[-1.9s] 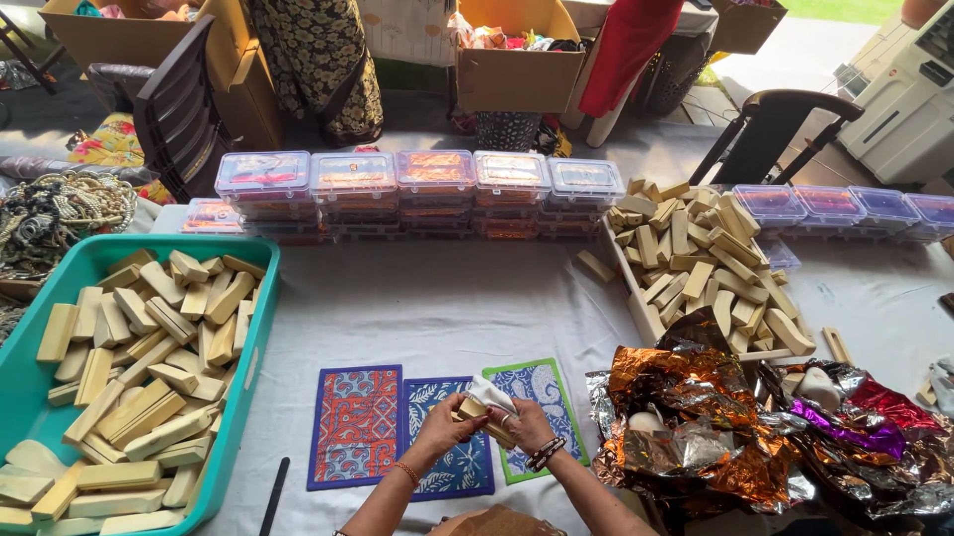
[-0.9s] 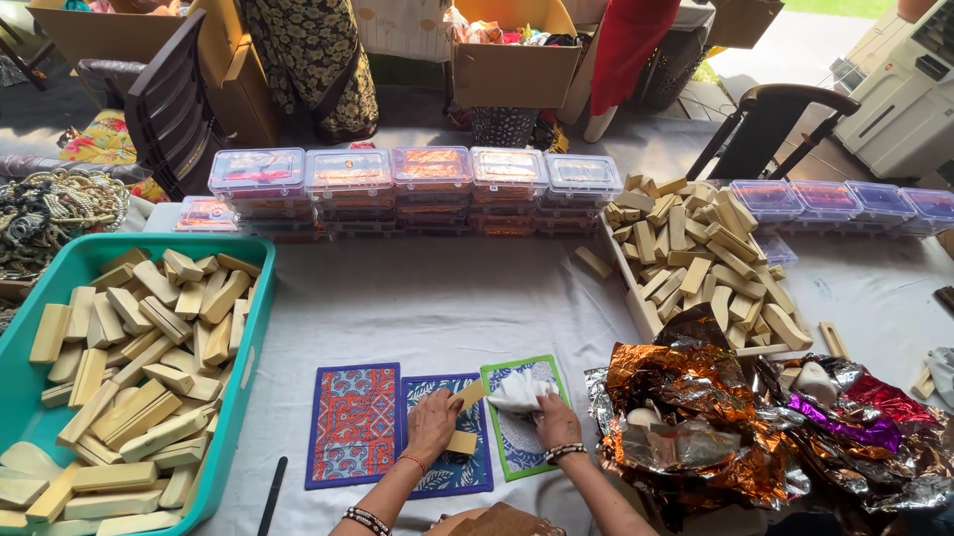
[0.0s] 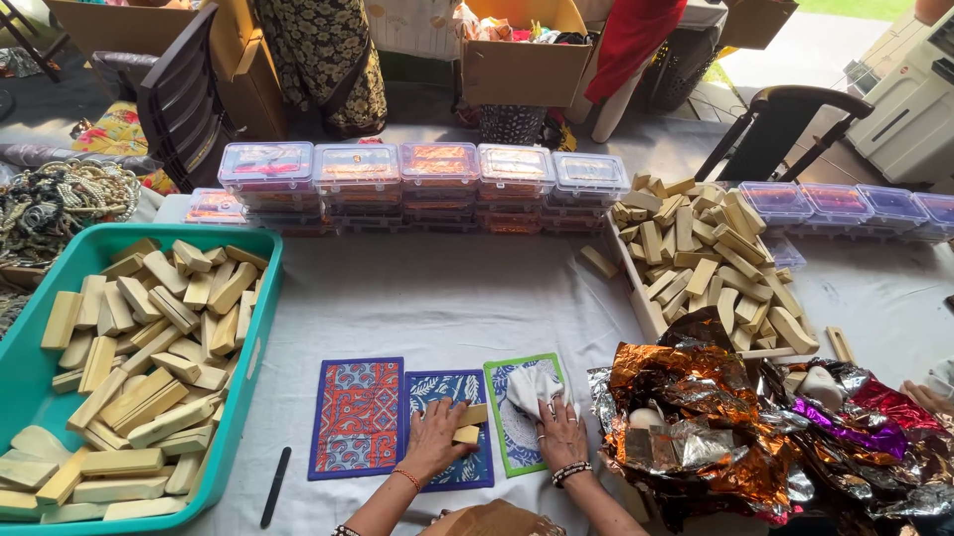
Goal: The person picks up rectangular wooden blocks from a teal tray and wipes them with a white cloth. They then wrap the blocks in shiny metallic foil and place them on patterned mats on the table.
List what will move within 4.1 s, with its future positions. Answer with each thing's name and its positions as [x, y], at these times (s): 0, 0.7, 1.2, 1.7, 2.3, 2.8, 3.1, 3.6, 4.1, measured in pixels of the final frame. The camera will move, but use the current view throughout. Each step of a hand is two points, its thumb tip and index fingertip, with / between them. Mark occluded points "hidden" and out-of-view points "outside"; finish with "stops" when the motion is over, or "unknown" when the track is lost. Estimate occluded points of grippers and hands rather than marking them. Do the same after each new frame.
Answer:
white cloth: [531, 387] [535, 392] [534, 397] [537, 396] [547, 410] [547, 410] [557, 399] [573, 399] [574, 413]
rectangular wooden block: [473, 414] [453, 409] [450, 408] [471, 398] [446, 414] [446, 414] [455, 407] [458, 383] [478, 410]
rectangular wooden block: [467, 435] [473, 424] [469, 422] [477, 412] [452, 425] [452, 425] [458, 421] [464, 393] [480, 422]
left hand: [470, 441]/[464, 403] [461, 433]/[440, 402] [463, 428]/[439, 402] [488, 411]/[473, 385] [524, 440]/[516, 437] [499, 435]/[497, 420] [453, 444]/[440, 398] [461, 410]/[443, 380] [473, 434]/[469, 395]
right hand: [539, 423]/[542, 398] [544, 428]/[545, 400] [546, 428]/[545, 401] [529, 436]/[527, 407] [496, 475]/[492, 466] [497, 452]/[494, 435] [559, 426]/[545, 403] [548, 427]/[556, 393] [492, 432]/[489, 391]

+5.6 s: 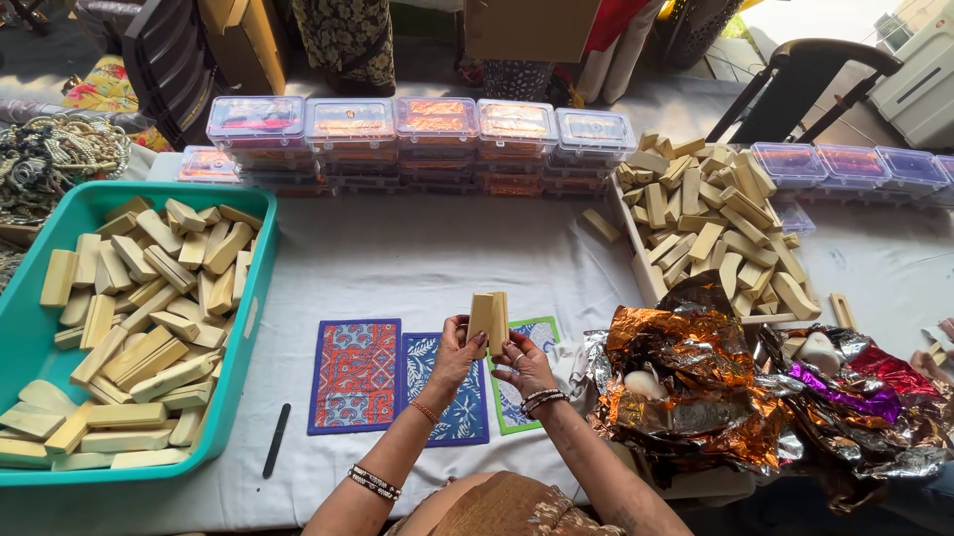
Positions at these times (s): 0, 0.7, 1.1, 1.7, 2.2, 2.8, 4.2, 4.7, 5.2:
rectangular wooden block: [480, 320] [490, 324] [485, 369] stops
rectangular wooden block: [498, 322] [499, 330] [485, 381] stops
orange and silver foil sheet: [689, 409] [689, 409] [689, 409] [689, 409] [689, 409] [689, 409] [663, 379] [667, 379] [701, 359]
left hand: [483, 331]/[475, 318] [506, 348]/[484, 311] [479, 391]/[481, 358] [470, 391]/[474, 359] stops
right hand: [506, 341]/[503, 334] [501, 363]/[496, 339] [493, 387]/[496, 338] [492, 384]/[488, 353] [570, 351]/[575, 335] [692, 358]/[704, 338] [683, 398]/[688, 388] [713, 398]/[715, 382] [774, 372]/[774, 366]

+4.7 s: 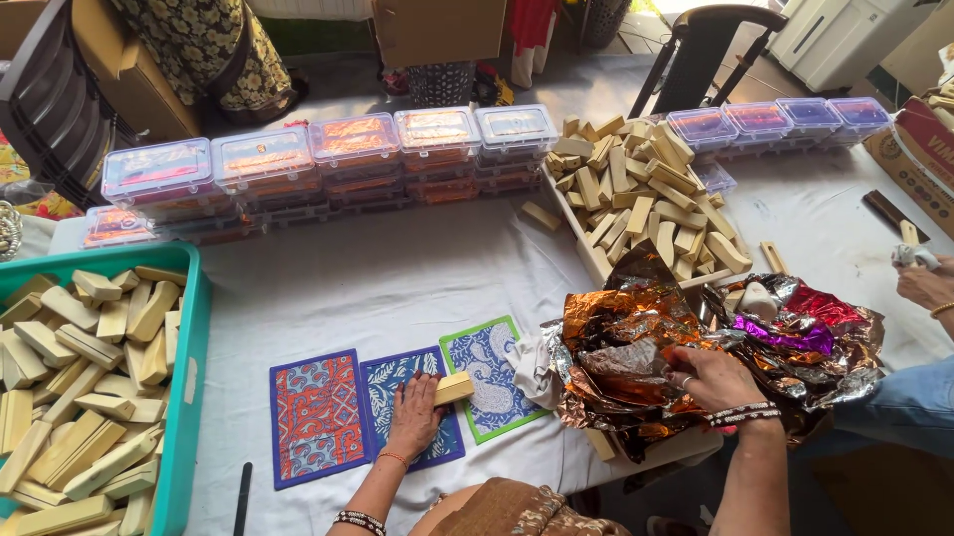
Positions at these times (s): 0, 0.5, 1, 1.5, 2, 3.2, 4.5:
rectangular wooden block: [452, 383] [451, 383] [438, 380] [342, 388] [398, 387] [427, 386] [428, 388]
rectangular wooden block: [455, 393] [454, 393] [443, 389] [351, 391] [405, 396] [423, 396] [423, 397]
orange and silver foil sheet: [626, 365] [653, 341] [569, 279] [417, 305] [336, 386] [346, 385] [356, 381]
left hand: [440, 410]/[438, 374] [441, 410]/[437, 375] [431, 408]/[425, 376] [359, 400]/[339, 387] [393, 411]/[378, 384] [376, 427]/[365, 391] [326, 376]/[298, 359]
right hand: [672, 375]/[672, 358] [721, 340]/[721, 334] [630, 297]/[632, 288] [472, 352]/[464, 348] [419, 427]/[418, 418] [433, 415]/[441, 382] [434, 417]/[444, 385]

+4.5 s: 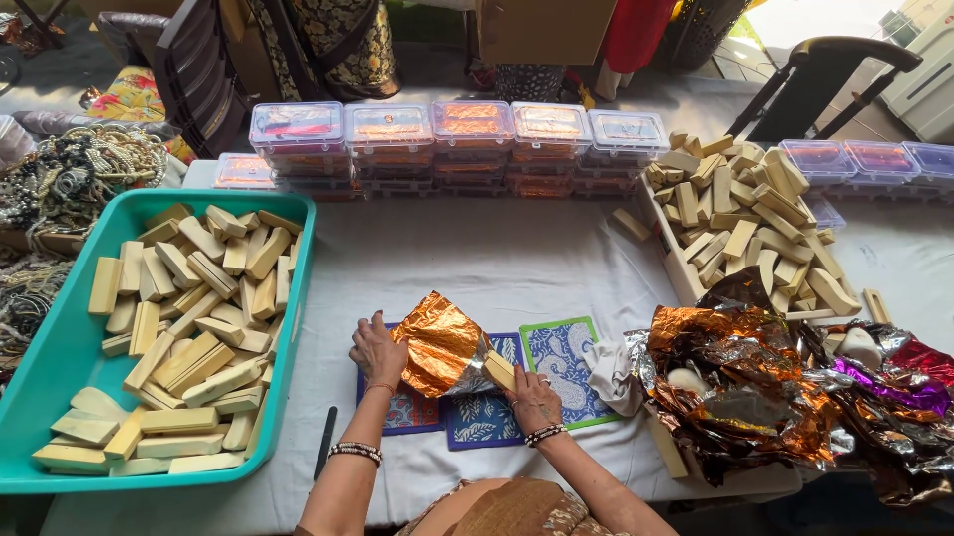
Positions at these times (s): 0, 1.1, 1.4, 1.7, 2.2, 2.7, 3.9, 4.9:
rectangular wooden block: [502, 366] [532, 361] [567, 350] [532, 342] [477, 344] [494, 360] [476, 358] [475, 357]
rectangular wooden block: [496, 374] [524, 365] [559, 351] [525, 345] [470, 349] [491, 369] [475, 364] [474, 363]
orange and silver foil sheet: [440, 347] [430, 243] [471, 293] [483, 344] [485, 339] [483, 335] stops
left hand: [407, 339]/[384, 318] [427, 277]/[424, 275] [483, 331]/[491, 334] [494, 393]/[497, 394] [480, 396]/[487, 396] [469, 411]/[467, 381] [455, 358]/[452, 355] [475, 389]/[479, 377]
right hand: [505, 395]/[519, 366] [531, 383]/[543, 364] [560, 362]/[572, 354] [536, 358]/[548, 342] [480, 366]/[481, 345] [502, 381]/[505, 356] [490, 366]/[486, 354] [491, 364]/[486, 351]

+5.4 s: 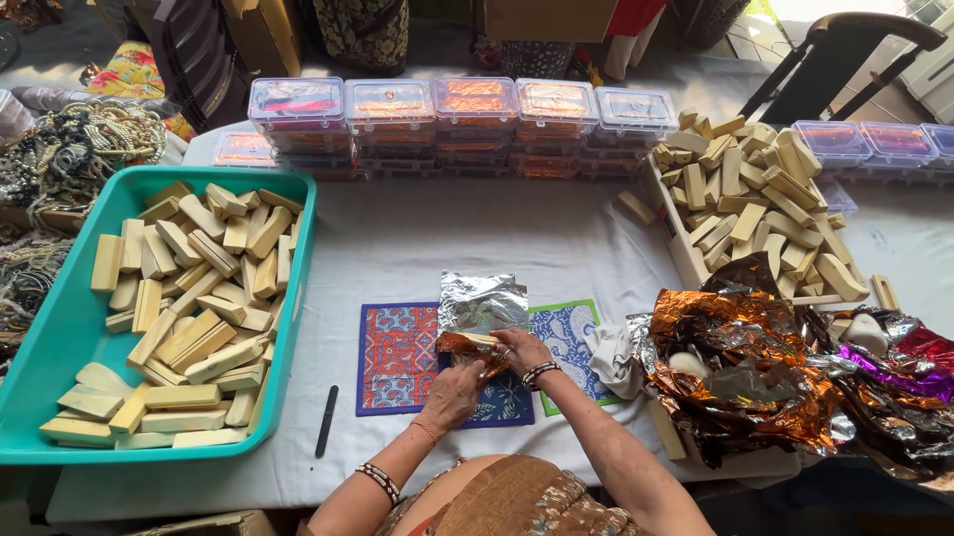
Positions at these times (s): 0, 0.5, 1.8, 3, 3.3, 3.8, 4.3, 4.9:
left hand: [475, 383]/[480, 370] [480, 356]/[486, 347] [481, 344]/[485, 336] [472, 341]/[480, 328] [471, 344]/[479, 329] [471, 352]/[479, 342] stops
right hand: [495, 346]/[490, 334] [497, 346]/[490, 335] [495, 335]/[493, 327] [504, 364]/[493, 348] [511, 377]/[500, 360] [503, 359]/[506, 357] [508, 385]/[503, 378] [505, 363]/[495, 345]

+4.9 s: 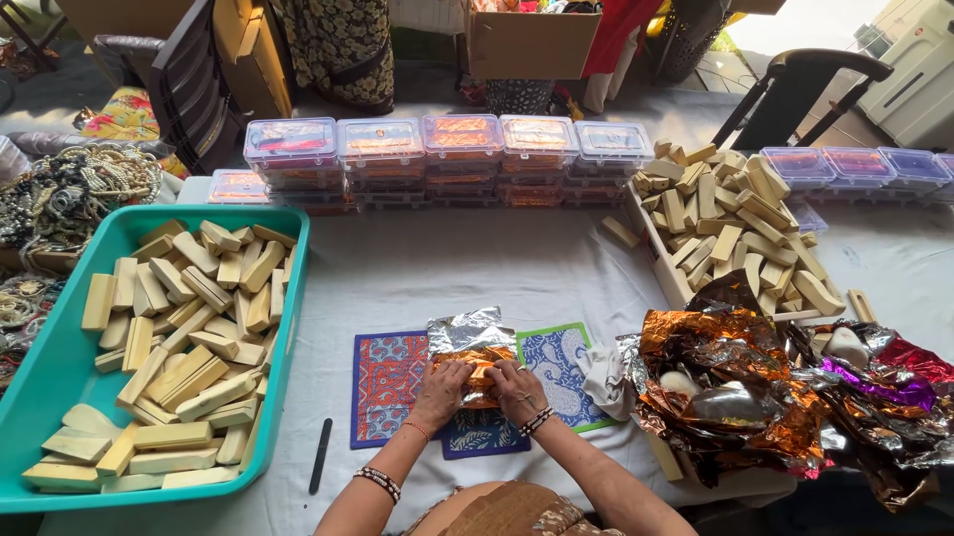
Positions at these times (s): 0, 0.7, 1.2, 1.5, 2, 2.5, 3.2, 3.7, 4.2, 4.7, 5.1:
orange and silver foil sheet: [473, 351] [474, 345] [473, 349] [475, 356] [472, 357] [478, 363] [478, 363] [493, 330] [519, 327] [503, 343] [494, 340]
small orange and silver foil piece: hidden hidden hidden hidden hidden hidden hidden [466, 357] [445, 345] [467, 355] [475, 352]
left hand: [462, 382]/[471, 365] [466, 356]/[469, 342] [472, 375]/[470, 348] [463, 376]/[470, 354] [462, 379]/[468, 352] [467, 375]/[471, 355] [471, 371]/[471, 349] [481, 392]/[483, 382] [462, 369]/[472, 343] [475, 337]/[489, 328] [495, 344]/[501, 333]
right hand: [499, 387]/[488, 369] [489, 367]/[486, 345] [486, 378]/[487, 349] [489, 367]/[489, 356] [484, 381]/[486, 356] [488, 373]/[488, 360] [484, 379]/[486, 347] [500, 352]/[508, 338] [532, 336]/[512, 338] [526, 342]/[496, 347] [520, 347]/[495, 353]

